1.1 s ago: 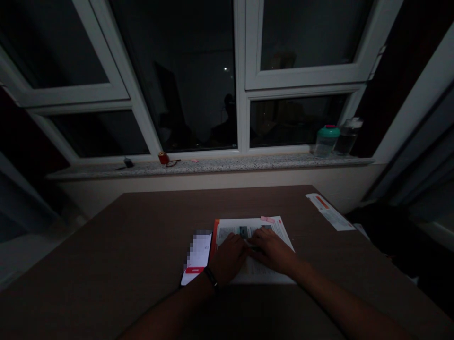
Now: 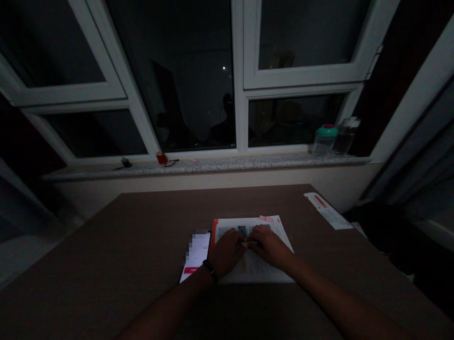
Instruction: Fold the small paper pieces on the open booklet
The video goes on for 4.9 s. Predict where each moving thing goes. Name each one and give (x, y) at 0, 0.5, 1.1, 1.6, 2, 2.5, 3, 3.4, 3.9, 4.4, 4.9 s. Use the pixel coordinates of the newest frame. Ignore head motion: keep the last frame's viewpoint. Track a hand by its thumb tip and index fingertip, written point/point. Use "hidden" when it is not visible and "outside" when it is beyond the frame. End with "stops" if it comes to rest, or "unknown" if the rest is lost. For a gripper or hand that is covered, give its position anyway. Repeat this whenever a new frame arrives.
left hand: (241, 247)/(244, 244) (247, 242)/(243, 244) (246, 247)/(246, 247) (243, 249)/(246, 239) (244, 250)/(247, 246) (245, 247)/(244, 249) (245, 248)/(247, 240) (245, 248)/(247, 239) (243, 247)/(244, 222) (243, 248)/(246, 242) (243, 244)/(244, 241)
right hand: (251, 245)/(248, 243) (253, 242)/(252, 243) (250, 249)/(251, 250) (252, 242)/(249, 244) (250, 247)/(251, 244) (251, 242)/(252, 237) (253, 246)/(249, 235) (252, 246)/(245, 233) (254, 244)/(250, 240) stops

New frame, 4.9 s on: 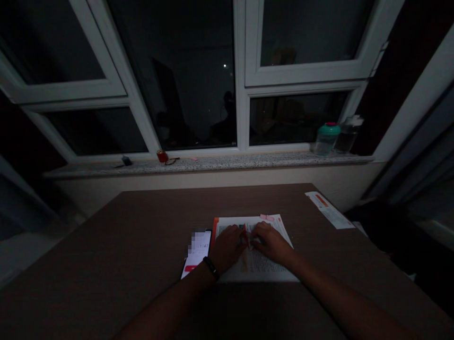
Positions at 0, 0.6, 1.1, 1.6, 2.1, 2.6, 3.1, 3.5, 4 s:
left hand: (243, 243)/(244, 240) (245, 243)/(244, 245) (245, 248)/(244, 247) (242, 255)/(246, 254) (246, 253)/(250, 246) (250, 261)/(254, 247) (251, 261)/(256, 246) (252, 259)/(255, 241) (246, 244)/(246, 240)
right hand: (255, 242)/(253, 240) (254, 241)/(253, 244) (254, 244)/(253, 248) (254, 246)/(255, 248) (255, 242)/(255, 241) (258, 239)/(254, 235) (258, 236)/(256, 233) (257, 232)/(255, 234) (255, 244)/(248, 246)

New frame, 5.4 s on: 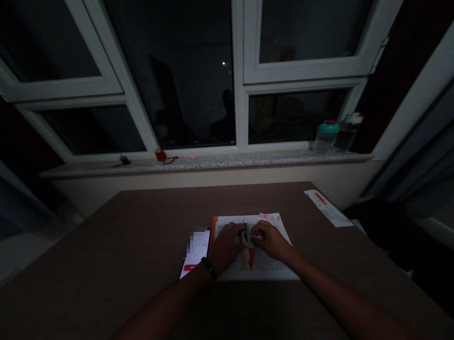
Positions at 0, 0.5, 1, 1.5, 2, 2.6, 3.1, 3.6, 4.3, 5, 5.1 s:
left hand: (244, 244)/(246, 229) (244, 244)/(245, 240) (242, 245)/(243, 244) (242, 244)/(245, 242) (244, 248)/(246, 244) (244, 250)/(247, 250) (247, 249)/(245, 244) (236, 243)/(244, 242) (245, 249)/(250, 239) (249, 254)/(253, 238) (249, 254)/(253, 237)
right hand: (255, 240)/(254, 237) (256, 241)/(253, 240) (253, 241)/(252, 246) (256, 245)/(251, 244) (253, 248)/(251, 249) (256, 250)/(252, 253) (255, 252)/(246, 254) (258, 239)/(255, 238) (255, 237)/(256, 239) (257, 238)/(256, 239) (258, 239)/(255, 239)

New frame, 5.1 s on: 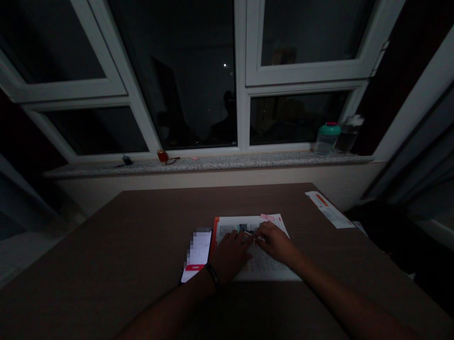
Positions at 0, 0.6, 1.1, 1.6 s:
left hand: (251, 255)/(255, 238) (249, 253)/(252, 240) (244, 249)/(247, 245) (249, 252)/(250, 241)

